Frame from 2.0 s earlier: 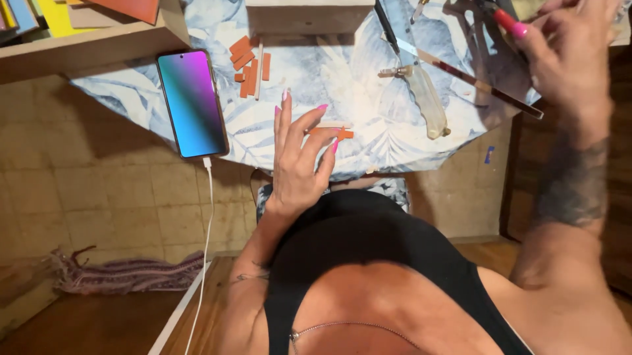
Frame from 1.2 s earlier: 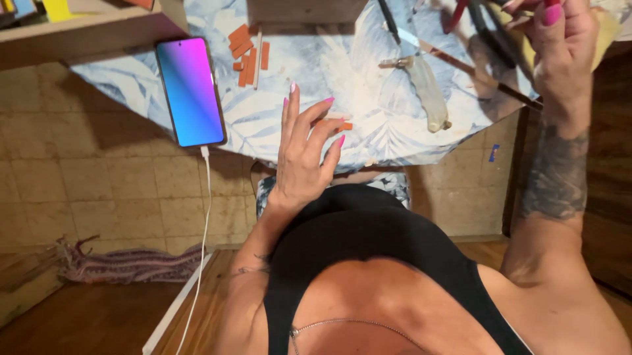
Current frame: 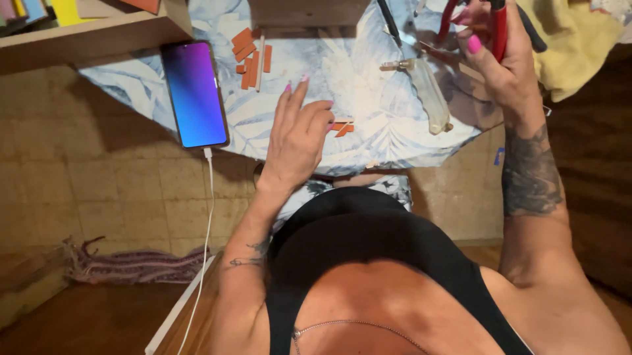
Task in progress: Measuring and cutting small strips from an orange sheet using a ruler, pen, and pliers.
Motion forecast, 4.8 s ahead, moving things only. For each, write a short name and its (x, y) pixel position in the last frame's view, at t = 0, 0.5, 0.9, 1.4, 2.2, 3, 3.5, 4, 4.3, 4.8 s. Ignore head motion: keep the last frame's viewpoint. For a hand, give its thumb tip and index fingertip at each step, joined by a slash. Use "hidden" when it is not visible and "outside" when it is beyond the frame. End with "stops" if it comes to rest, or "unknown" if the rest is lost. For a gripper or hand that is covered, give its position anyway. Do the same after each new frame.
red-handled nipper pliers: (479, 14) (484, 4) (457, 70) (415, 92) (405, 101) (404, 101) (407, 104) stops
short orange strip: (340, 126) (337, 102) (339, 101) (334, 92) (333, 102) (331, 99) (330, 102) (329, 103) stops
left hand: (325, 117)/(326, 121) (332, 114)/(330, 95) (339, 108)/(335, 92) (333, 97)/(327, 81) (335, 105)/(329, 91) (334, 104)/(330, 92) (335, 106)/(331, 94) (332, 106)/(328, 92) (334, 109)/(330, 94) (336, 110)/(332, 97)
right hand: (468, 37)/(468, 6) (458, 30)/outside (465, 94)/(454, 69) (457, 112)/(431, 78) (446, 117)/(415, 82) (445, 120)/(419, 91) (440, 118)/(421, 93) (436, 124)/(415, 88) (441, 124)/(415, 86) (443, 125)/(415, 93)

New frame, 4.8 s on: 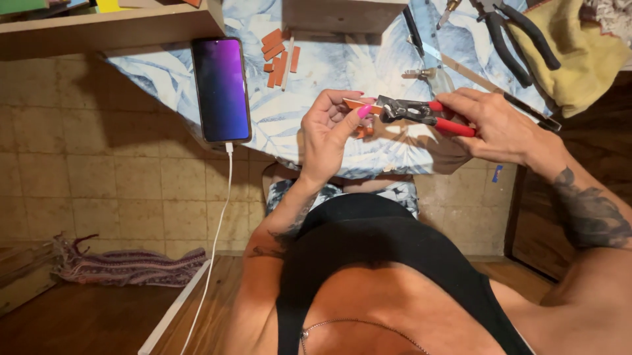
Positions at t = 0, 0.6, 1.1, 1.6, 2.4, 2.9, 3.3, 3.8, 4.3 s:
red-handled nipper pliers: (424, 113) (424, 114) (423, 115) (442, 104) (437, 107) (432, 111) (432, 113) (429, 112) (450, 92)
short orange strip: (361, 106) (363, 106) (360, 106) (371, 107) (384, 115) (383, 115) (382, 117) (379, 116) (376, 115)
left hand: (364, 110)/(360, 98) (366, 111)/(362, 101) (362, 109)/(357, 98) (370, 108)/(370, 75) (383, 113)/(386, 114) (383, 114)/(381, 112) (380, 115)/(379, 113) (372, 112)/(372, 110) (370, 110)/(370, 107)
right hand: (460, 133)/(434, 102) (459, 131)/(436, 99) (449, 129)/(434, 102) (467, 127)/(451, 92) (473, 128)/(446, 92) (473, 129)/(440, 92) (476, 129)/(441, 93) (464, 124)/(438, 98) (463, 108)/(458, 89)

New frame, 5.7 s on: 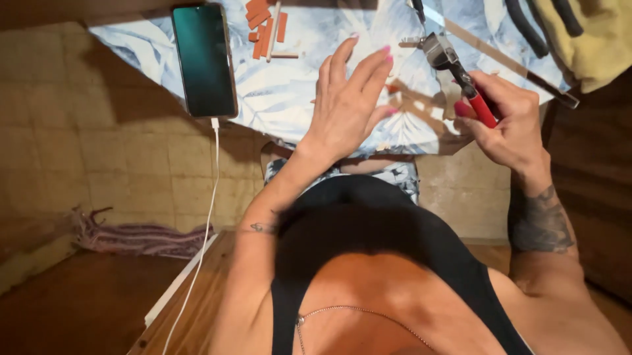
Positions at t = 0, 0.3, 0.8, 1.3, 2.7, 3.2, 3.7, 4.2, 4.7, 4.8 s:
red-handled nipper pliers: (462, 79) (479, 74) (448, 82) (440, 74) (429, 84) (438, 68) (433, 87) (431, 87) (431, 83) (431, 78)
long orange strip: (350, 104) (350, 104) (341, 98) (351, 81) (347, 82) (342, 78) (349, 82) (343, 84) (337, 77) (337, 71)
left hand: (391, 102)/(388, 68) (332, 109)/(334, 88) (335, 99)/(340, 90) (338, 77)/(350, 73) (340, 78)/(353, 73) (337, 73)/(348, 68) (342, 78)/(353, 70) (339, 78)/(351, 72) (353, 84)/(340, 51) (356, 82)/(351, 79)
right hand: (459, 114)/(462, 75) (468, 104)/(475, 72) (453, 107)/(453, 76) (474, 92)/(449, 60) (477, 103)/(439, 63) (470, 81)/(451, 55) (481, 103)/(437, 63) (478, 107)/(433, 63) (475, 103)/(433, 61) (469, 102)/(434, 58)

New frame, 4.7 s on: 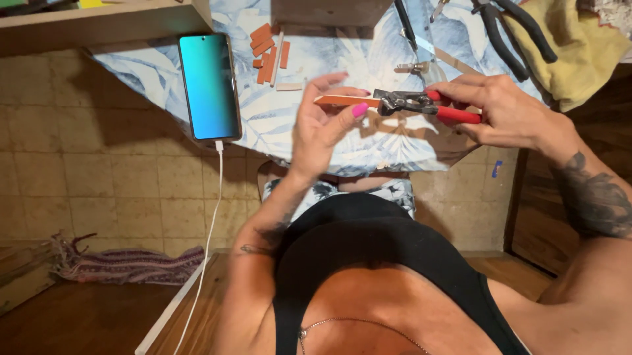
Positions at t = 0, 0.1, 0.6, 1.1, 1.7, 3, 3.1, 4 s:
red-handled nipper pliers: (427, 105) (426, 100) (428, 99) (420, 85) (422, 92) (431, 84) stops
long orange strip: (348, 101) (347, 96) (346, 94) (340, 76) (344, 78) (362, 82) (359, 83) (352, 76)
left hand: (358, 106)/(344, 76) (361, 104)/(354, 102) (357, 97)/(352, 96) (353, 78)/(344, 79) (358, 81)/(350, 76) (350, 76)/(365, 70) (349, 78)/(363, 72) (361, 85)/(352, 65)
right hand: (468, 122)/(428, 84) (463, 121)/(429, 82) (467, 119)/(427, 74) (459, 104)/(421, 63) (464, 109)/(430, 75) (461, 107)/(435, 68) stops

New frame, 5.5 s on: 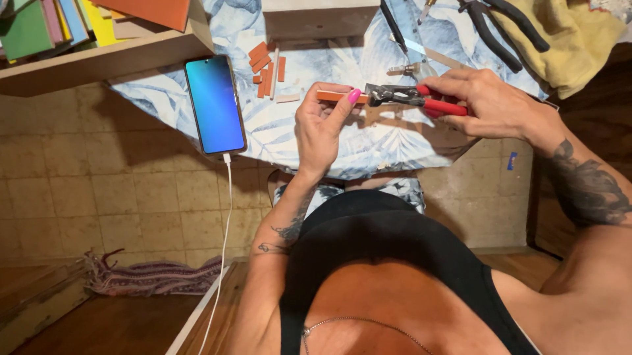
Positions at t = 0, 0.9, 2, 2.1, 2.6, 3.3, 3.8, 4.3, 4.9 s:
red-handled nipper pliers: (415, 98) (421, 99) (458, 83) (468, 80) (502, 20) (459, 17) (431, 15) stops
long orange strip: (343, 97) (344, 96) (283, 89) (290, 91) stops
glass cutter with translucent handle: (427, 75) (427, 75) (427, 75) (427, 75) (427, 75) (427, 75) (456, 42) (451, 26) (451, 26)
left hand: (354, 95)/(350, 92) (356, 95)/(353, 91) (281, 76)/(261, 42) (288, 78)/(268, 48) (365, 139)/(365, 120) (371, 141)/(370, 124) (381, 141)/(383, 126) (362, 136)/(362, 122) (391, 138)/(394, 126)
right hand: (446, 118)/(420, 79) (452, 116)/(424, 78) (451, 114)/(457, 76) (458, 110)/(463, 73) (478, 14)/(491, 5) (435, 11)/(457, 10) (439, 53)/(462, 40) (541, 10)/outside (563, 27)/(595, 2)

